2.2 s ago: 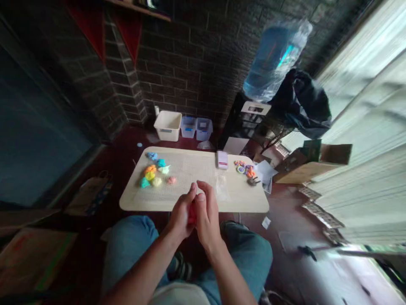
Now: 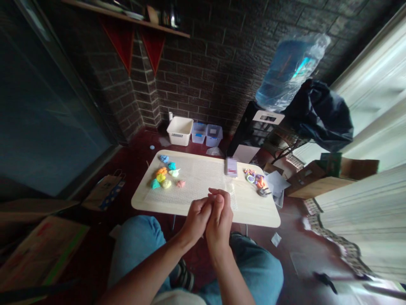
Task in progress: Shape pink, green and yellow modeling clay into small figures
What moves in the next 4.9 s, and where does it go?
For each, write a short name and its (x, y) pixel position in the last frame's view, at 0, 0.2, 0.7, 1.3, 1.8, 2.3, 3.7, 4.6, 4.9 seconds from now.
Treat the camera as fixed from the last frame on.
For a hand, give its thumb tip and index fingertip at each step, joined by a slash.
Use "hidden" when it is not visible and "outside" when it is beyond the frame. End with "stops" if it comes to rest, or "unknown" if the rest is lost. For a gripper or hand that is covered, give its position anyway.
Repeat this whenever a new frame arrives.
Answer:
large pink clay lump: (208, 215) (206, 214) (209, 201) (207, 206) (208, 209) (199, 229) (226, 194) (202, 197) (200, 200)
left hand: (218, 200)/(215, 213) (209, 192)/(210, 210) (211, 215)/(212, 192) (203, 212)/(214, 194) (197, 207)/(199, 208) (197, 245)/(192, 240) unknown
right hand: (219, 197)/(211, 193) (216, 197)/(208, 192) (210, 203)/(212, 192) (203, 214)/(204, 196) (204, 213)/(202, 210) (203, 232)/(198, 227) (225, 182)/(225, 186) (228, 189)/(219, 178) (228, 189)/(218, 182)

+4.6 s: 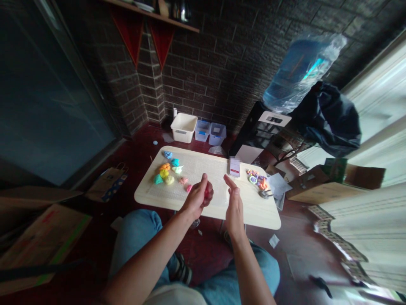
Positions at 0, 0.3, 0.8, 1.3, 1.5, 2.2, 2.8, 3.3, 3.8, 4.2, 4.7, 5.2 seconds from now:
large pink clay lump: (207, 195) (206, 198) hidden hidden hidden (203, 201) (212, 217) (210, 217) (208, 217) (197, 207) (198, 214) (203, 209)
left hand: (210, 174)/(209, 192) (213, 177)/(210, 194) (192, 168)/(211, 162) (197, 180)/(212, 172) (197, 176)/(212, 167) (199, 180)/(209, 171) (214, 191)/(224, 183) (204, 189)/(223, 185) (213, 192)/(222, 185) (197, 181)/(215, 179) (199, 182)/(217, 185) (204, 183)/(217, 186)
right hand: (234, 188)/(225, 177) (234, 189)/(223, 181) (200, 198)/(208, 171) (205, 177)/(204, 160) (211, 184)/(216, 163) (215, 184)/(214, 170) (232, 187)/(220, 166) (220, 202)/(198, 183) (231, 189)/(210, 171) (205, 206)/(200, 195) (193, 222)/(196, 203) (204, 211)/(198, 210)

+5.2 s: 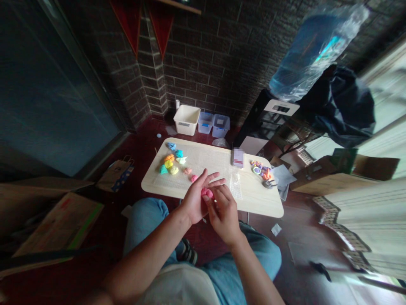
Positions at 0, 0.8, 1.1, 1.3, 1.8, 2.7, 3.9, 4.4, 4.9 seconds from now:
large pink clay lump: (207, 194) (210, 201) (211, 201) (210, 201) (215, 203) (208, 196) (217, 202) stops
left hand: (207, 169)/(221, 173) (216, 201)/(218, 204) (218, 207)/(221, 195) (216, 202)/(217, 205) (209, 202)/(221, 189) (209, 198)/(214, 195) (215, 213)/(217, 201) (216, 202)/(221, 194) (216, 199)/(217, 200)
right hand: (208, 196)/(202, 195) (209, 208)/(208, 180) (216, 209)/(214, 182) (211, 209)/(209, 188) (220, 200)/(207, 203) (208, 211)/(215, 180) (216, 205)/(214, 202) (215, 203)/(213, 204) (221, 199)/(214, 205)

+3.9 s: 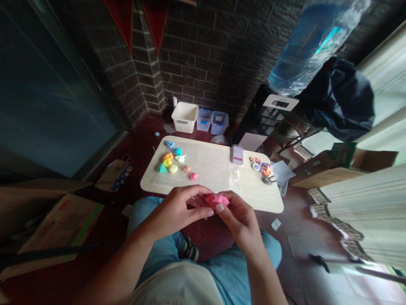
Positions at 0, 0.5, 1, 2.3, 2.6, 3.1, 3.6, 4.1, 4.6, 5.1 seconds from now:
large pink clay lump: (217, 201) (217, 198) (216, 201) (213, 195) (213, 195) (214, 195) (217, 197) (214, 204) (215, 213) (211, 212)
left hand: (215, 211)/(217, 199) (216, 200)/(221, 192) (216, 198)/(217, 198) (210, 193)/(210, 192) (213, 198)/(212, 193) (212, 198)/(216, 196) (212, 202)/(215, 185) (212, 202)/(209, 204) (211, 202)/(205, 211) (216, 207)/(205, 213)
right hand: (216, 204)/(213, 201) (215, 201)/(212, 202) (221, 197)/(214, 204) (210, 203)/(210, 201) (212, 200)/(210, 208) (229, 197)/(219, 193) (221, 204)/(228, 184) (220, 204)/(217, 212) (222, 203)/(222, 218) (222, 206)/(217, 214)

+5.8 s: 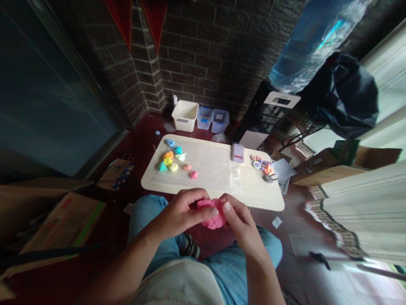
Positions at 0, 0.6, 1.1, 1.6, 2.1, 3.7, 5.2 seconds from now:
large pink clay lump: (213, 213) (214, 201) (217, 210) (204, 196) (189, 195) (180, 186) (213, 191)
left hand: (215, 210)/(201, 213) (213, 204)/(212, 207) (215, 217)/(219, 214) (195, 173)/(214, 186) (196, 171)/(195, 184) (177, 169)/(194, 168) (200, 165)/(218, 157)
right hand: (223, 203)/(224, 219) (215, 209)/(208, 211) (218, 211)/(214, 219) (214, 200)/(208, 186) (218, 199)/(216, 189) (176, 185)/(182, 184) (229, 168)/(235, 150)

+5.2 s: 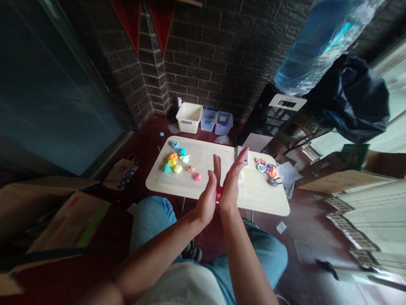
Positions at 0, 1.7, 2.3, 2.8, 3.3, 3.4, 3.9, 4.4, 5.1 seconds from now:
large pink clay lump: (218, 195) (213, 180) (199, 182) (226, 191) (232, 206) (230, 206) (224, 209) (225, 213) (228, 211)
small pink clay lump: (198, 177) hidden hidden (198, 176) (204, 178) (200, 178) (195, 184) (204, 191) (217, 201)
left hand: (206, 169)/(224, 161) (204, 161)/(223, 159) (191, 157)/(200, 169) (201, 168)/(201, 166) (207, 170)/(209, 170) (203, 167)/(207, 173) (196, 166)/(197, 181) (206, 185)/(211, 187) (216, 201)/(227, 193)
right hand: (236, 173)/(241, 154) (246, 161)/(237, 154) (213, 186)/(214, 183) (225, 189)/(223, 187) (232, 201)/(231, 201) (230, 200)/(230, 201) (225, 205)/(226, 203) (229, 199)/(222, 207) (223, 203)/(215, 211)

